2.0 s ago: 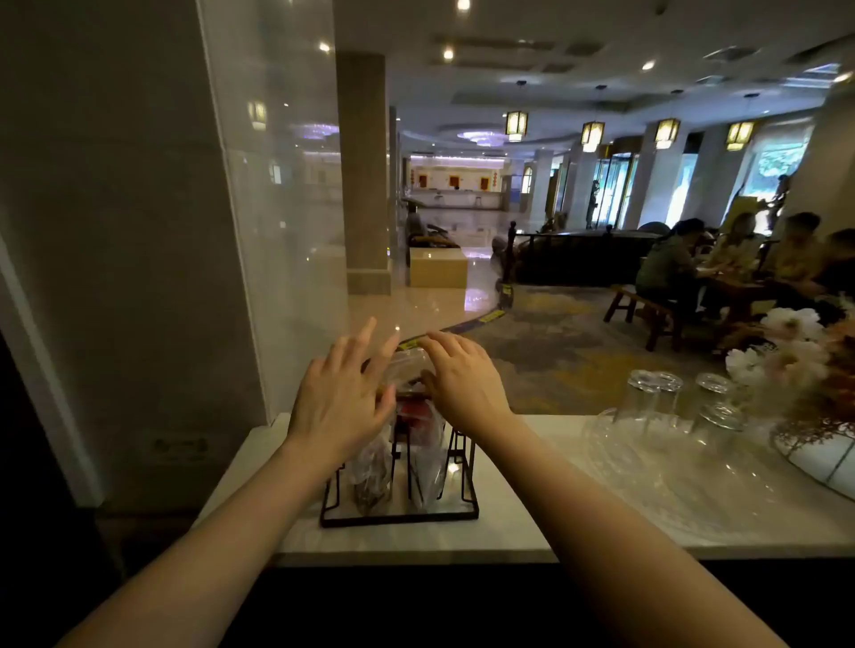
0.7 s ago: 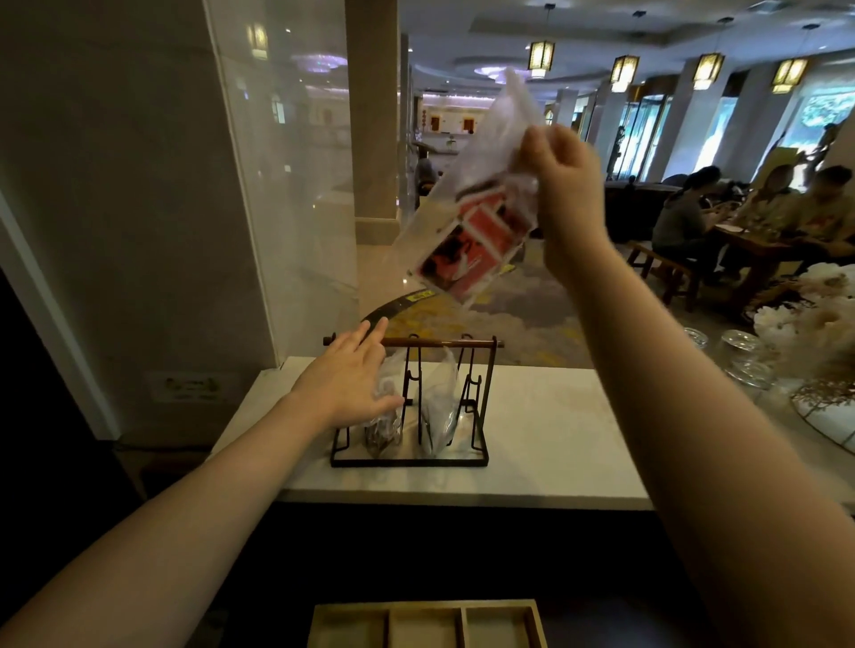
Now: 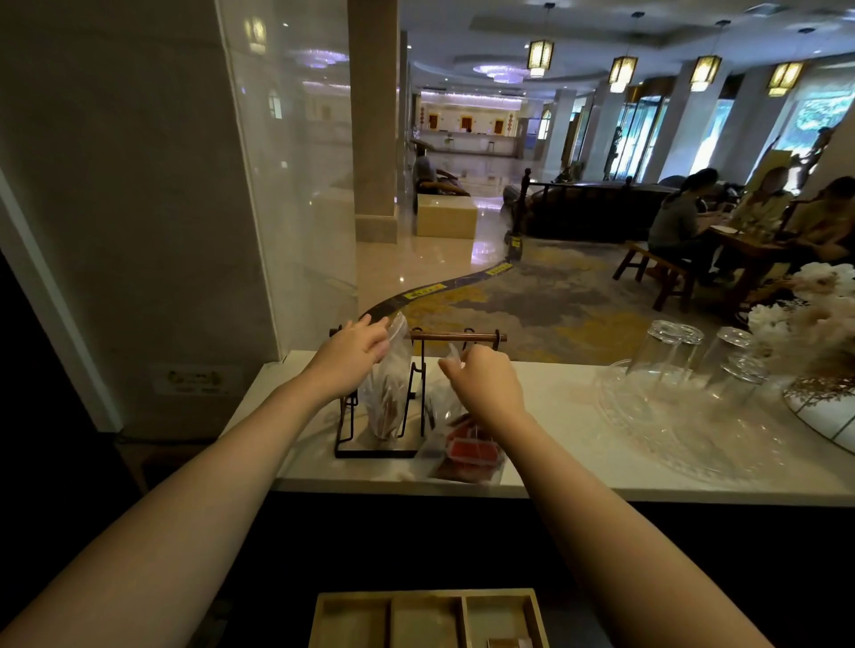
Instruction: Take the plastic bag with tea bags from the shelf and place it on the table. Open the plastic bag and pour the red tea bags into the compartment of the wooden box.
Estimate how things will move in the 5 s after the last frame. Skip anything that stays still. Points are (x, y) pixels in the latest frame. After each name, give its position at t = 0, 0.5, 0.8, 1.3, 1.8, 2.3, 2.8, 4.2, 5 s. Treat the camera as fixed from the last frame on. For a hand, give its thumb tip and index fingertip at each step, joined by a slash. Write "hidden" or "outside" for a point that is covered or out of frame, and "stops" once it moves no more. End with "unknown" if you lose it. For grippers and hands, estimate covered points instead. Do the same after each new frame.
clear plastic bag for red tea bags: (468, 441) (478, 384) (533, 369) (548, 512) outside outside outside outside outside
clear plastic bag for white and brown tea bags: (387, 385) (384, 398) (386, 403) (390, 401) outside outside outside outside outside
clear plastic bag for green tea bags: (445, 397) (445, 358) (462, 324) (484, 484) outside outside outside outside outside
left hand: (388, 337)/(391, 351) (404, 344)/(393, 365) (402, 330)/(410, 347) (389, 308)/(387, 332) (401, 549)/(405, 573) outside outside outside outside
right hand: (440, 353)/(458, 373) (456, 289)/(455, 298) (512, 231)/(502, 246) (510, 393)/(505, 400) (418, 580)/(415, 580) outside outside outside outside

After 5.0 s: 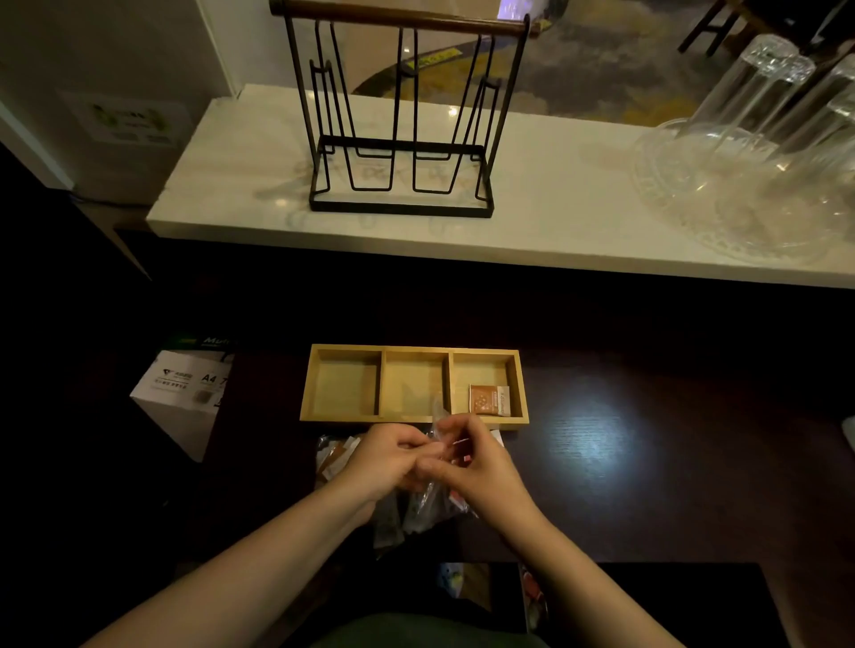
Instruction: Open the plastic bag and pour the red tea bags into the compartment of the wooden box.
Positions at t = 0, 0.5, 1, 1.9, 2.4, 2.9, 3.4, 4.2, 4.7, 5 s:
clear plastic bag for red tea bags: (444, 478) (460, 466) (464, 461) (457, 494) (397, 392) (367, 373) (375, 367) (391, 354) (388, 339) (389, 343)
left hand: (442, 445)/(446, 450) (453, 435)/(450, 444) (425, 426)/(423, 436) (424, 407)/(418, 420) (366, 383)/(406, 396) (303, 359)/(313, 372) (321, 332)/(314, 355) (371, 295)/(359, 311) (365, 293)/(342, 306) (361, 301)/(343, 313)
right hand: (419, 463)/(435, 430) (455, 435)/(450, 432) (498, 422)/(495, 427) (413, 433)/(415, 399) (426, 324)/(423, 321) (439, 343)/(434, 338) (446, 364)/(444, 360) (441, 371)/(440, 366) (449, 369)/(447, 368) (453, 376)/(450, 376)

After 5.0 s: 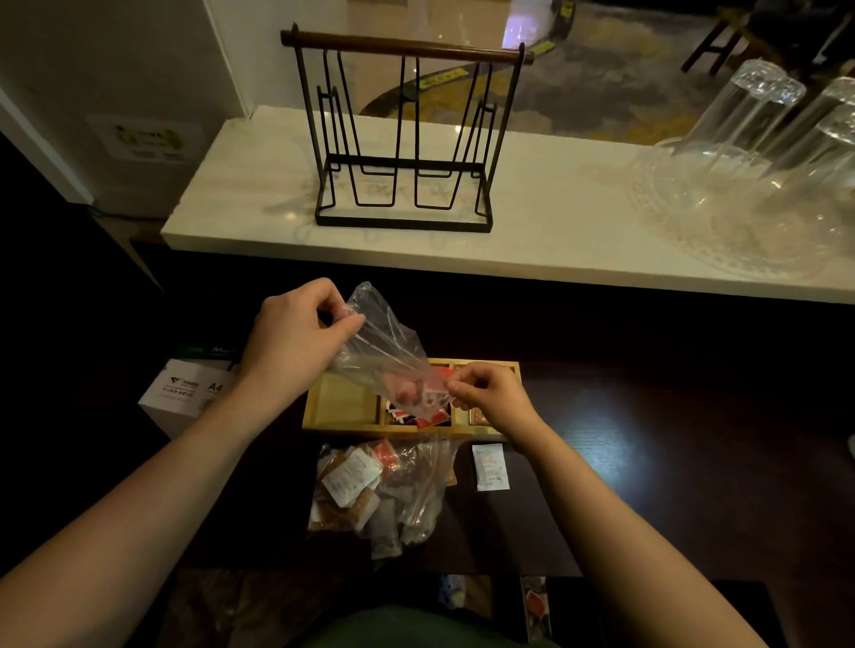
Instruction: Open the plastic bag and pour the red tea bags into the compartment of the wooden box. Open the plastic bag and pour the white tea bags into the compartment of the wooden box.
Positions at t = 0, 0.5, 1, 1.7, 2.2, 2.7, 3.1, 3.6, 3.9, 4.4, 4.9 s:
clear plastic bag for red tea bags: (387, 353) (446, 352) (547, 397) (545, 381) (547, 407) stops
clear plastic bag for white and brown tea bags: (351, 484) (351, 484) (352, 477) (373, 491) (365, 491) (367, 485) (374, 478) (378, 477) (372, 468) (352, 480) (344, 473)
left hand: (361, 312)/(344, 323) (374, 341)/(374, 351) (441, 476)/(422, 472) (393, 463)/(388, 470) (396, 457)/(390, 456) (389, 441)/(390, 448) (391, 439)/(391, 448) (385, 435)/(384, 448) (346, 438)/(338, 444) (367, 414)/(364, 414) (302, 460)/(308, 464)
right hand: (451, 386)/(449, 387) (526, 369)/(526, 373) (580, 414)/(584, 415) (532, 404)/(538, 394) (385, 437)/(383, 449) (369, 454)/(383, 437) (403, 446)/(392, 438) (397, 436)/(391, 440) (429, 419)/(429, 430) (360, 443)/(362, 401) (345, 428)/(348, 423)

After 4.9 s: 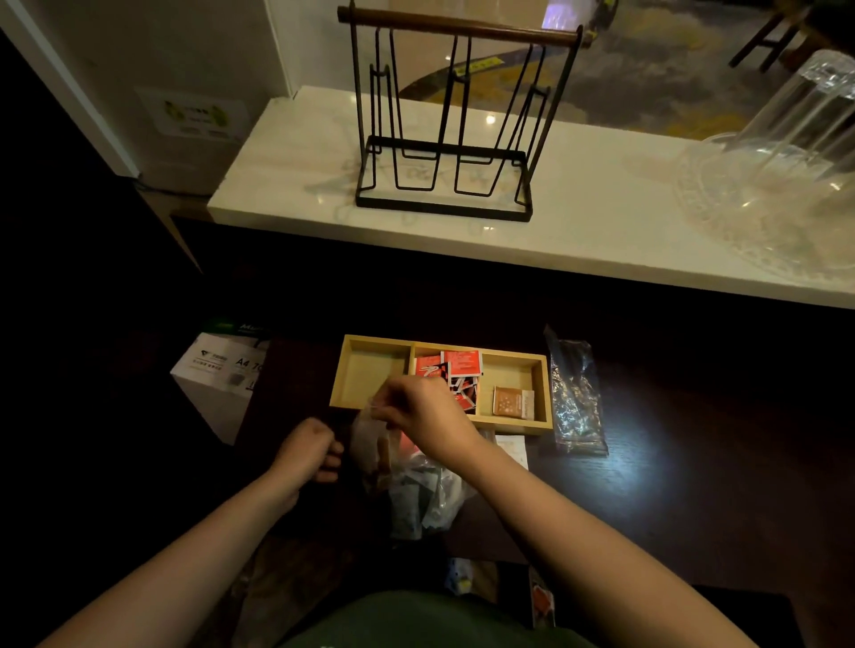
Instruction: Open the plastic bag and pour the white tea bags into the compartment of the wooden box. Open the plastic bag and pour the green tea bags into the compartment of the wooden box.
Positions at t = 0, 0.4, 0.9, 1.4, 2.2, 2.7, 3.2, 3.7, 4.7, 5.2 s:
clear plastic bag for white and brown tea bags: (378, 448) (375, 415) (421, 380) (470, 364) (498, 351) (507, 347) (517, 342) (521, 334) (596, 378) (600, 387)
clear plastic bag for green tea bags: (427, 497) (427, 497) (427, 497) (427, 497) (427, 497) (427, 497) (427, 497) (427, 497) (442, 493) (438, 476)
left hand: (329, 436)/(335, 440) (339, 408)/(362, 411) (374, 344)/(369, 366) (430, 313)/(417, 330) (481, 301)/(469, 312) (498, 296)/(484, 305) (516, 293)/(504, 302) (483, 301)/(477, 309) (449, 471)/(454, 468) (436, 437)/(437, 448)
right hand: (375, 407)/(378, 402) (387, 359)/(384, 358) (492, 350)/(492, 351) (533, 362)/(524, 357) (544, 366)/(535, 363) (552, 369)/(544, 367) (548, 365)/(539, 363) (578, 354)/(573, 348) (599, 399)/(598, 397) (452, 459)/(444, 461)

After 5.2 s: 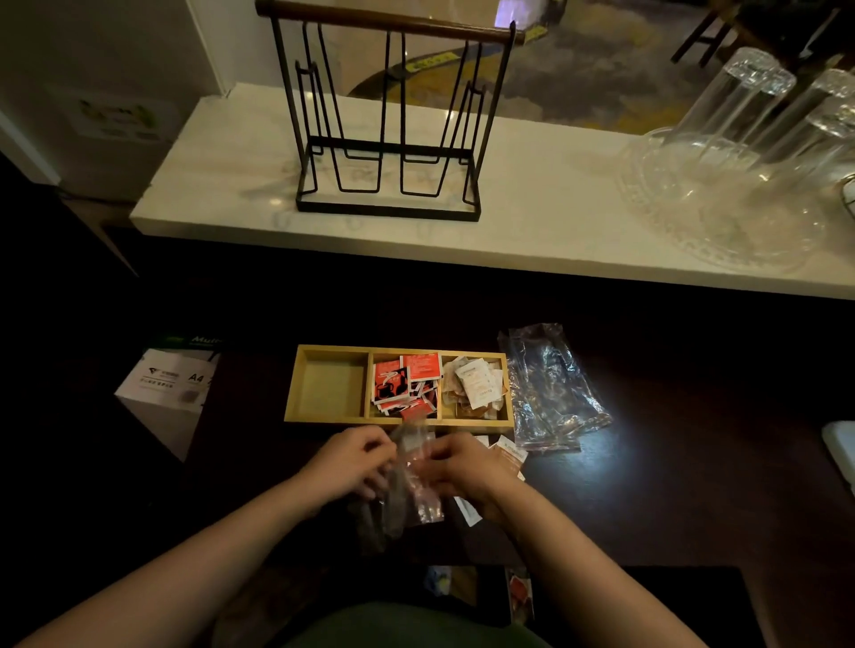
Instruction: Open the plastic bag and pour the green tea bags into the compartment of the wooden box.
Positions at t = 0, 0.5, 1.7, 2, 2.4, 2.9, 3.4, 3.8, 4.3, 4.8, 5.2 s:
clear plastic bag for green tea bags: (398, 488) (368, 491) (370, 495) (369, 494) (371, 491) (364, 482) (358, 483) (348, 484) (297, 405) (265, 376) (268, 369)
left hand: (394, 447)/(396, 458) (357, 443)/(365, 462) (367, 444)/(366, 457) (365, 438)/(368, 451) (361, 450)/(356, 457) (330, 462)/(337, 446) (339, 438)/(338, 441) (300, 431)/(308, 444) (247, 383)/(265, 392) (198, 335)/(203, 357) (203, 320)/(203, 333)
right hand: (412, 468)/(404, 471) (339, 472)/(356, 467) (363, 444)/(356, 439) (357, 445)/(352, 436) (369, 447)/(362, 445) (424, 438)/(411, 426) (339, 468)/(340, 413) (325, 430)/(328, 424) (357, 351)/(350, 332) (353, 351)/(347, 342) (353, 359)/(345, 350)

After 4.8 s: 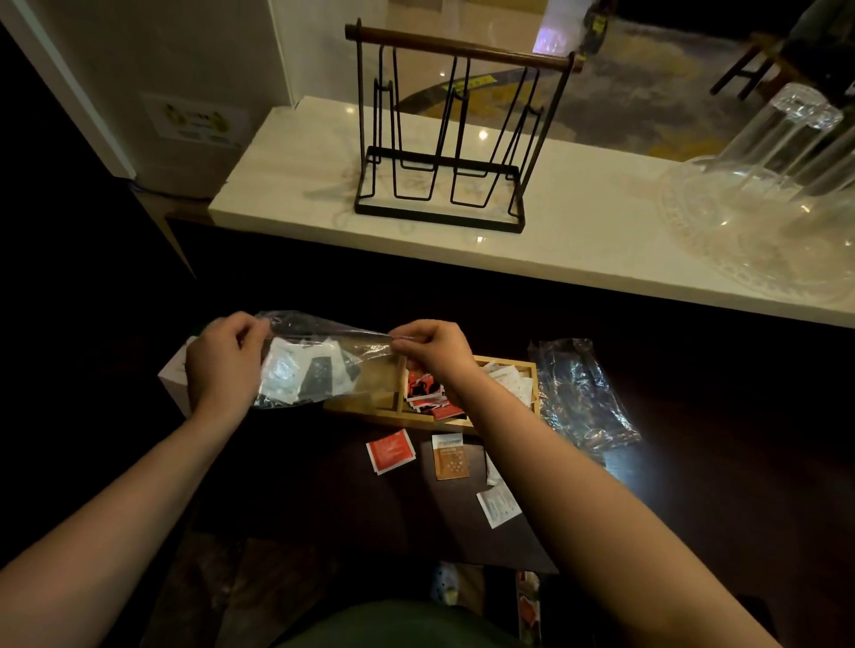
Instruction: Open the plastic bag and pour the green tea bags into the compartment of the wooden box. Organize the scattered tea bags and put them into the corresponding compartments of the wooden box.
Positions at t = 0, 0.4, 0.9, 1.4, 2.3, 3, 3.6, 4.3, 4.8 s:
clear plastic bag for green tea bags: (318, 361) (321, 355) (324, 348) (327, 330) (512, 346) (578, 388) (585, 386) stops
red tea bag: (390, 452) (390, 452) (390, 452) (390, 452) (390, 452) (405, 448) (434, 374) (440, 372) (433, 372)
brown tea bag with white edge: (450, 457) (450, 457) (450, 457) (450, 457) (450, 457) (450, 457) (450, 457) (442, 450) (548, 488)
left hand: (262, 318)/(263, 339) (268, 305)/(266, 317) (295, 287)/(288, 298) (303, 274)/(294, 284) (402, 392)/(402, 389) (377, 488)/(403, 451) (414, 400)/(444, 368) (452, 403)/(445, 360) (461, 399)/(441, 362)
right hand: (398, 345)/(392, 337) (396, 353)/(388, 345) (398, 358)/(389, 349) (406, 350)/(394, 341) (590, 380)/(590, 371) (594, 430)/(598, 415) (536, 445)/(531, 428) (442, 452)/(455, 439) (530, 479)/(526, 488)

